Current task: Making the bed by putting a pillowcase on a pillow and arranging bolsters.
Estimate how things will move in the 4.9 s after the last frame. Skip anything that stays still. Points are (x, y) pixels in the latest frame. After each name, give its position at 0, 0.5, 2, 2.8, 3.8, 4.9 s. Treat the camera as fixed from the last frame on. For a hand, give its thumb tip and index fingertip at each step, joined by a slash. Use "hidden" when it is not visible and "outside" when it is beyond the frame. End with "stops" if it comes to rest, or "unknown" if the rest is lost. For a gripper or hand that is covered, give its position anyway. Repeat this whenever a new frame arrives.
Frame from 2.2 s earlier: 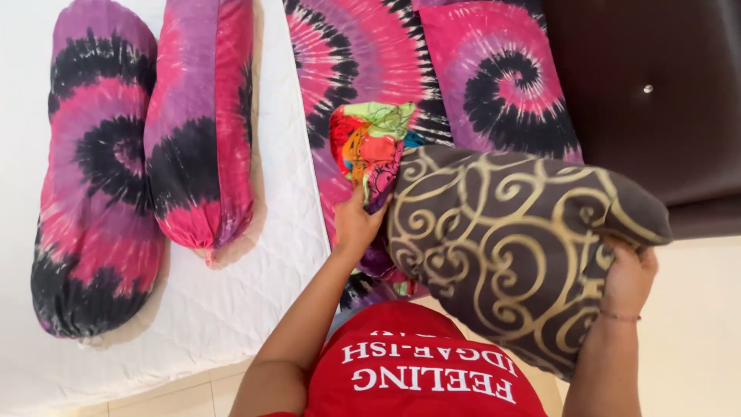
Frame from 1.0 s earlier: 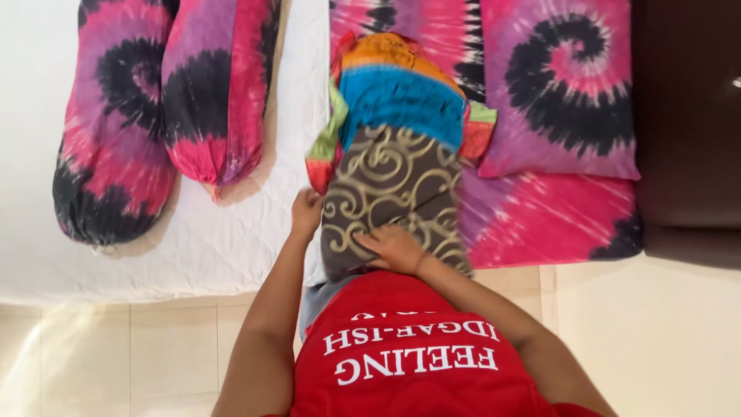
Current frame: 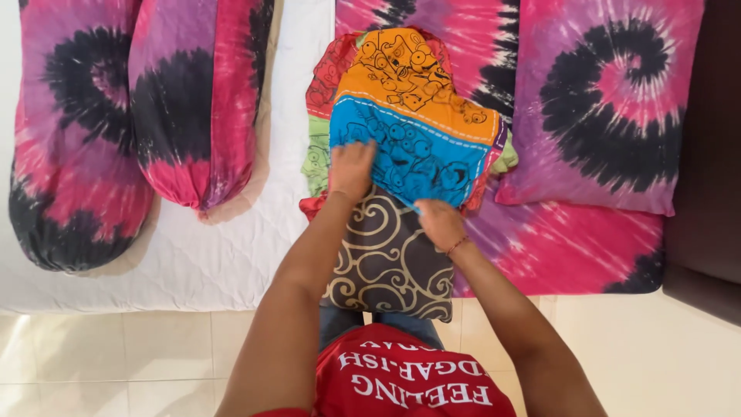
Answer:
brown pillow with gold swirls: (388, 255) (388, 255) (388, 255) (388, 255) hidden (456, 250)
colorful ruffled cartoon pillowcase: (411, 122) (413, 131) (413, 99) (422, 111) (406, 158) (437, 92)
left hand: (363, 168)/(371, 147) (333, 204)/(332, 174) (331, 240)/(314, 213) (390, 226)/(393, 215) (344, 300)/(354, 287) (332, 271)/(333, 259)
right hand: (425, 215)/(422, 204) (461, 231)/(466, 220) (397, 200)/(403, 190) (428, 235)/(419, 224) (515, 250)/(501, 238) (393, 222)/(399, 204)

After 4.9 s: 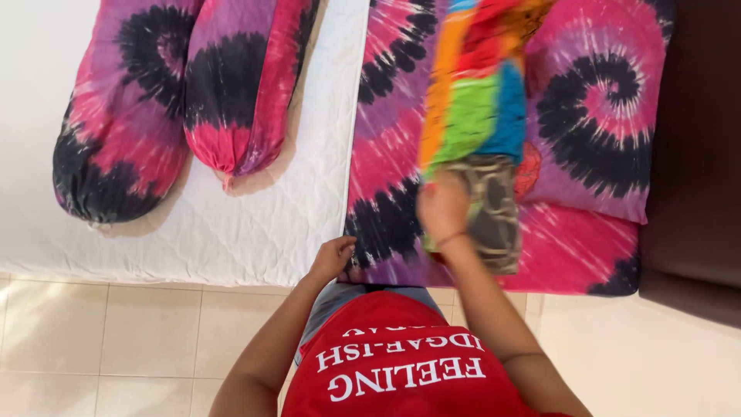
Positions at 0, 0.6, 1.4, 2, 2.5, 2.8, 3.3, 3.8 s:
brown pillow with gold swirls: (484, 208) (405, 235) (415, 266) (401, 249) (401, 249) (401, 249) (422, 243) (513, 214)
colorful ruffled cartoon pillowcase: (477, 87) (421, 126) (413, 159) (398, 154) (410, 161) (408, 170) (425, 148) (485, 108)
left hand: (353, 247)/(354, 238) (357, 248)/(357, 240) (360, 219)/(364, 222) (342, 243)/(339, 233) (343, 227)/(342, 224) (304, 287)/(307, 283) (347, 242)/(344, 231) (364, 221)/(363, 211)
right hand: (428, 190)/(434, 176) (438, 181)/(430, 184) (474, 233)/(467, 231) (441, 226)/(446, 211) (454, 253)/(455, 247) (473, 238)/(470, 234) (479, 188)/(476, 182) (432, 174)/(446, 145)

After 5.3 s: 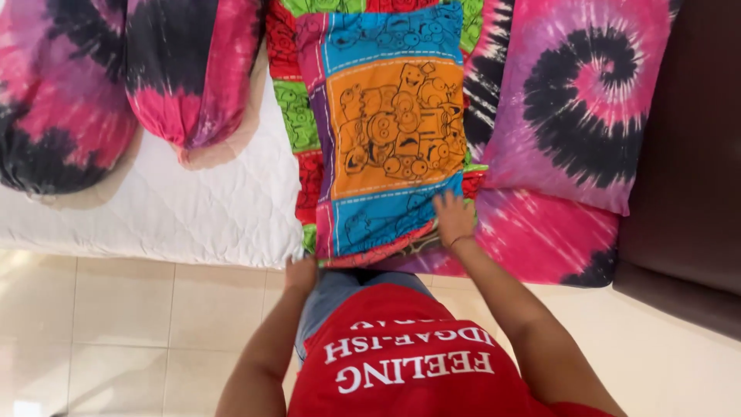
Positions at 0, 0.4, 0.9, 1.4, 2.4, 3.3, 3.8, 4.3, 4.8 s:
brown pillow with gold swirls: (431, 241) (431, 241) (431, 241) (431, 241) (431, 241) (388, 233) (408, 227) (395, 236) (428, 232)
colorful ruffled cartoon pillowcase: (388, 127) (400, 137) (393, 164) (397, 150) (369, 107) (376, 95) (370, 102) (395, 113) (401, 121)
left hand: (311, 269)/(313, 264) (316, 258)/(319, 239) (296, 296)/(308, 270) (304, 273)/(301, 245) (283, 265)/(282, 245) (370, 236)/(356, 219) (374, 221)/(365, 205) (346, 229)/(332, 213) (423, 222)/(442, 204)
right hand: (442, 215)/(437, 202) (467, 269)/(459, 256) (484, 232)/(477, 230) (466, 196)/(467, 180) (363, 226)/(361, 215) (339, 189)/(330, 183) (343, 206)/(339, 200) (400, 203)/(393, 192) (454, 228)/(463, 226)

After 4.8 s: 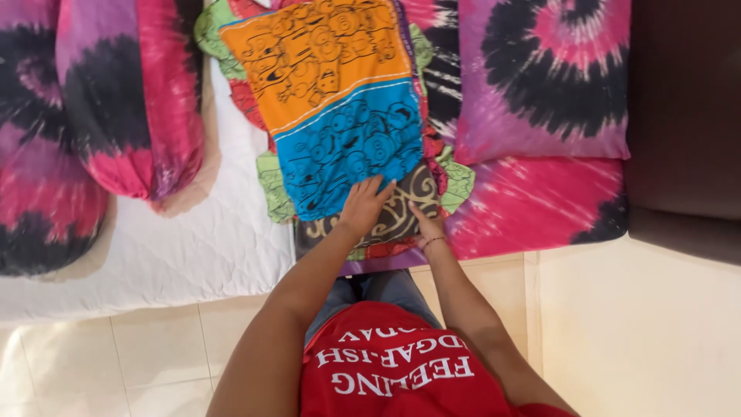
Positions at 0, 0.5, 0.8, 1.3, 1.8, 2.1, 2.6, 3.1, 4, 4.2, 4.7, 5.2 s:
brown pillow with gold swirls: (388, 211) (380, 221) (380, 240) (390, 229) (365, 204) (341, 157) (334, 192) (335, 214) (366, 233) (362, 224) (343, 220) (347, 213)
colorful ruffled cartoon pillowcase: (339, 110) (328, 106) (329, 115) (338, 123) (322, 97) (304, 70) (308, 84) (308, 104) (337, 137) (341, 130) (333, 132) (336, 141)
left hand: (378, 200)/(391, 180) (412, 159)/(412, 154) (420, 195)/(423, 189) (363, 217)/(361, 182) (285, 202)/(280, 203) (276, 173)/(263, 179) (290, 214)/(281, 220) (289, 233)/(284, 236) (310, 249)/(284, 244) (310, 245)/(297, 248) (378, 235)/(389, 245) (358, 215)/(363, 224)
right hand: (412, 203)/(423, 201) (384, 211)/(392, 191) (389, 212)/(396, 200) (415, 223)/(417, 216) (367, 193)/(354, 189) (349, 146)/(333, 140) (345, 186)/(341, 207) (314, 225)/(290, 223) (421, 212)/(428, 208) (407, 212)/(410, 217) (366, 216)/(376, 219) (400, 204)/(415, 192)

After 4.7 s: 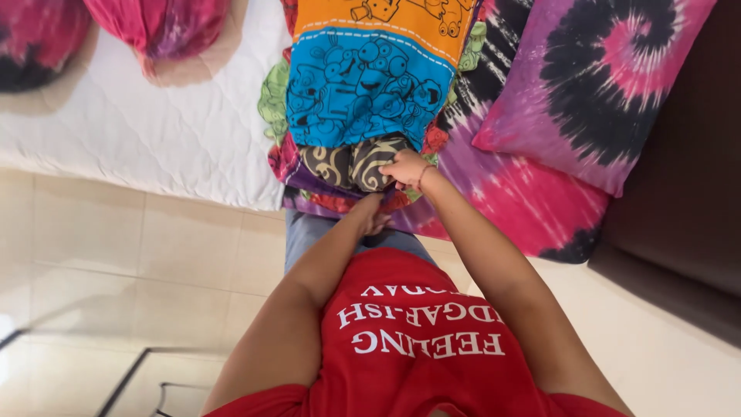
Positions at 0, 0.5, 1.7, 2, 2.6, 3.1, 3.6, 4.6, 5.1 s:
colorful ruffled cartoon pillowcase: (376, 70) (379, 77) (381, 92) (391, 99) (394, 98) (489, 145) (436, 163) (456, 158) (439, 109)
left hand: (382, 193)/(389, 206) (377, 163)/(377, 175) (342, 196)/(322, 195) (340, 194)/(332, 184) (321, 201)/(315, 185) (312, 190)/(309, 180) (265, 144)/(246, 127) (398, 86)/(387, 83) (431, 48)/outside
right hand: (380, 169)/(388, 175) (419, 167)/(436, 161) (402, 191)/(416, 199) (423, 201)/(431, 195) (442, 119)/(441, 117) (436, 197)/(447, 182) (419, 207)/(421, 188) (506, 226)/(488, 223) (441, 227)/(439, 218)

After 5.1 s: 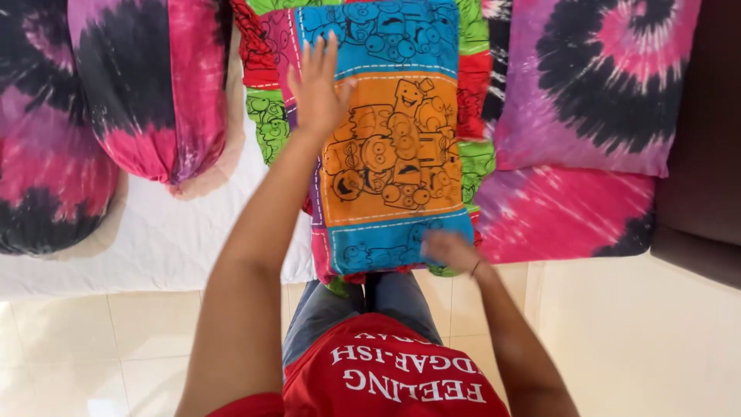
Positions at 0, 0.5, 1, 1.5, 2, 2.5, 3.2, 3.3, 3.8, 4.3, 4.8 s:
colorful ruffled cartoon pillowcase: (382, 139) (357, 186) (348, 206) (345, 208) (312, 218) (342, 366) hidden hidden outside outside outside
left hand: (351, 82)/(329, 33) (334, 210)/(316, 188) (297, 272)/(298, 264) (281, 303)/(257, 321) (271, 271)/(290, 264) (233, 342)/(209, 312) unknown
right hand: (424, 253)/(422, 241) (402, 191)/(427, 160) (445, 240)/(436, 244) (468, 244)/(470, 255) (418, 246)/(399, 249) (498, 315)/(496, 272) unknown

